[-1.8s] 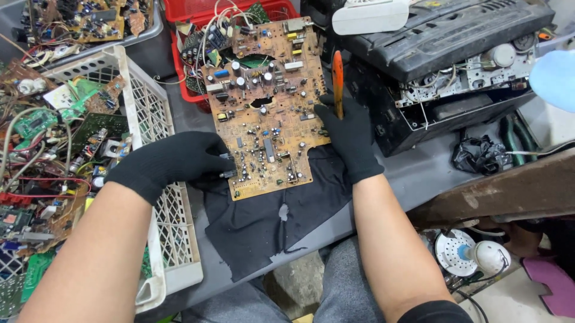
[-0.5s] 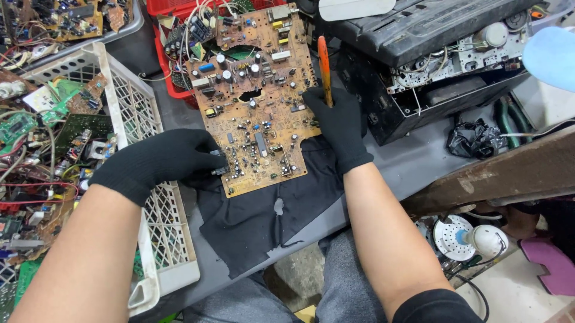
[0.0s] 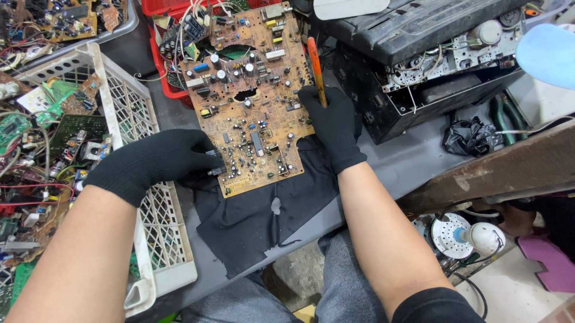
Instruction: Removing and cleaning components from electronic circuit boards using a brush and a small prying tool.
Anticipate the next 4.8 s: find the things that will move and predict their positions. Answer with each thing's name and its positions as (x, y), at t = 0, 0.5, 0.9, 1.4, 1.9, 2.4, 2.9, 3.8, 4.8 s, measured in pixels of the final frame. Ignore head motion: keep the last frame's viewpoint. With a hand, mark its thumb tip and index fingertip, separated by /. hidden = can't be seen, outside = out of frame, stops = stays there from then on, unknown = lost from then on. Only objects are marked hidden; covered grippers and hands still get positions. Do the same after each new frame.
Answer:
orange-handled brush: (318, 79) (314, 77) (316, 77) (319, 76) (317, 76) (320, 76) (325, 79) (321, 80) (335, 81)
right hand: (303, 91)/(310, 92) (290, 95)/(304, 89) (293, 90)/(308, 82) (290, 95)/(303, 89) (290, 100)/(306, 84) (290, 98)/(304, 88) (297, 102)/(305, 90) (292, 119)/(302, 86) (319, 88)/(324, 82)

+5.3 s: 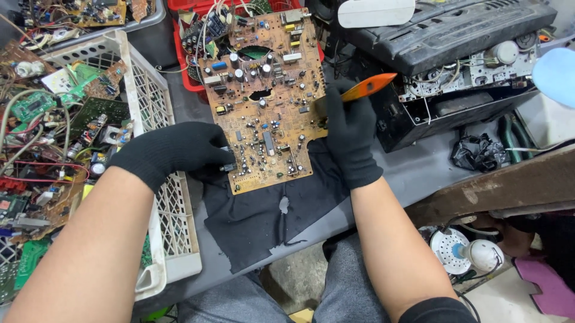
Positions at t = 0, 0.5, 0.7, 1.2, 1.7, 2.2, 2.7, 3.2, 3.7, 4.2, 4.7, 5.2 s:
orange-handled brush: (350, 94) (307, 118) (304, 118) (301, 119) (302, 117) (300, 117) (298, 116) (297, 118) (298, 117) (349, 115) (317, 118) (329, 119)
right hand: (335, 90)/(333, 88) (300, 126)/(303, 112) (295, 122)/(299, 109) (293, 121)/(298, 101) (293, 120)/(299, 106) (292, 120)/(295, 95) (288, 119)/(294, 95) (288, 118)/(291, 95) (286, 120)/(291, 92) (331, 101)/(317, 112) (293, 109)/(295, 100) (310, 122)/(319, 126)

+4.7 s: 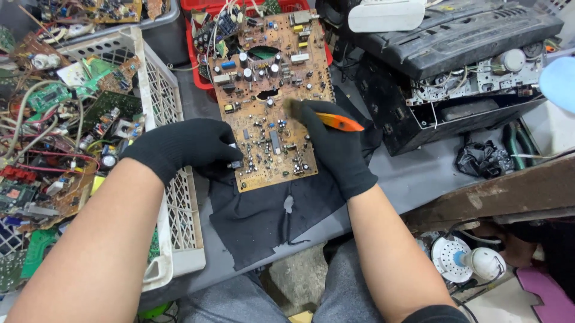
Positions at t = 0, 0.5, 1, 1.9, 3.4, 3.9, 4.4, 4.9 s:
orange-handled brush: (323, 118) (335, 121) (303, 147) (281, 165) (280, 162) (282, 157) (277, 160) (272, 163)
left hand: (241, 156)/(229, 154) (241, 160)/(225, 160) (238, 155)/(225, 156) (237, 151)/(220, 161) (236, 144)/(219, 159) stops
right hand: (300, 109)/(302, 100) (316, 122)/(325, 127) (280, 144)/(289, 149) (267, 172)/(258, 159) (272, 166)/(261, 154) (272, 157)/(257, 145) (267, 163)/(257, 150) (260, 172)/(254, 154)

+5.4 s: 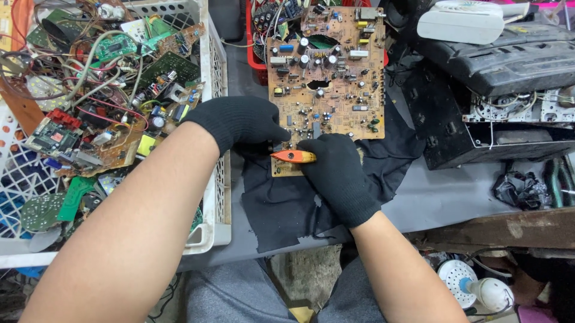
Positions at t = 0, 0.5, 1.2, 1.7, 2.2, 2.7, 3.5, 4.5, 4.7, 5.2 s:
orange-handled brush: (312, 157) (309, 158) (310, 159) (309, 158) (307, 154) (316, 148) (314, 148) (315, 132) stops
left hand: (284, 129)/(262, 140) (283, 131)/(260, 143) (287, 132)/(265, 137) (288, 134)/(269, 136) (291, 135)/(270, 137) (289, 134)/(267, 138) (287, 130)/(267, 138) (288, 135)/(274, 138) stops
right hand: (302, 163)/(299, 144) (298, 159)/(299, 143) (300, 162)/(300, 146) (301, 161)/(299, 145) (296, 159)/(298, 141) (304, 150)/(303, 132) (299, 151)/(297, 137) (300, 135)/(300, 121) stops

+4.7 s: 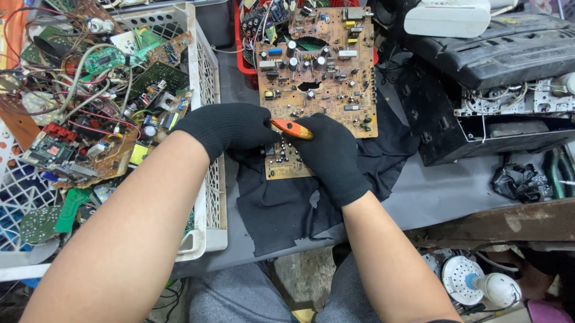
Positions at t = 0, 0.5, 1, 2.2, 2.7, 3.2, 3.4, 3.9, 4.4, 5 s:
right hand: (293, 137)/(291, 125) (291, 134)/(292, 121) (292, 132)/(292, 122) (287, 142)/(279, 128) (290, 141)/(284, 131) (287, 141)/(282, 130) (288, 141)/(283, 130) (282, 141)/(282, 128) (279, 144)/(281, 127) (280, 149)/(282, 128)

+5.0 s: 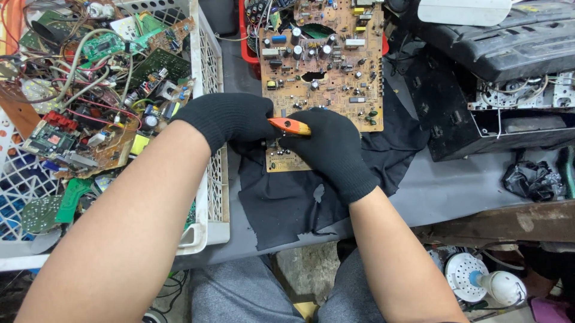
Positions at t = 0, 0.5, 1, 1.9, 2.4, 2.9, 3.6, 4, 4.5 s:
orange-handled brush: (306, 130) (306, 130) (307, 131) (306, 135) (307, 135) (381, 122) (324, 165) (327, 176) (324, 178)
right hand: (285, 141)/(286, 120) (286, 141)/(286, 121) (286, 143)/(287, 120) (285, 150)/(286, 122) (284, 151)/(286, 123) (372, 103)/(356, 100) (316, 171)/(306, 152) (321, 182)/(304, 152) (317, 182)/(299, 150)

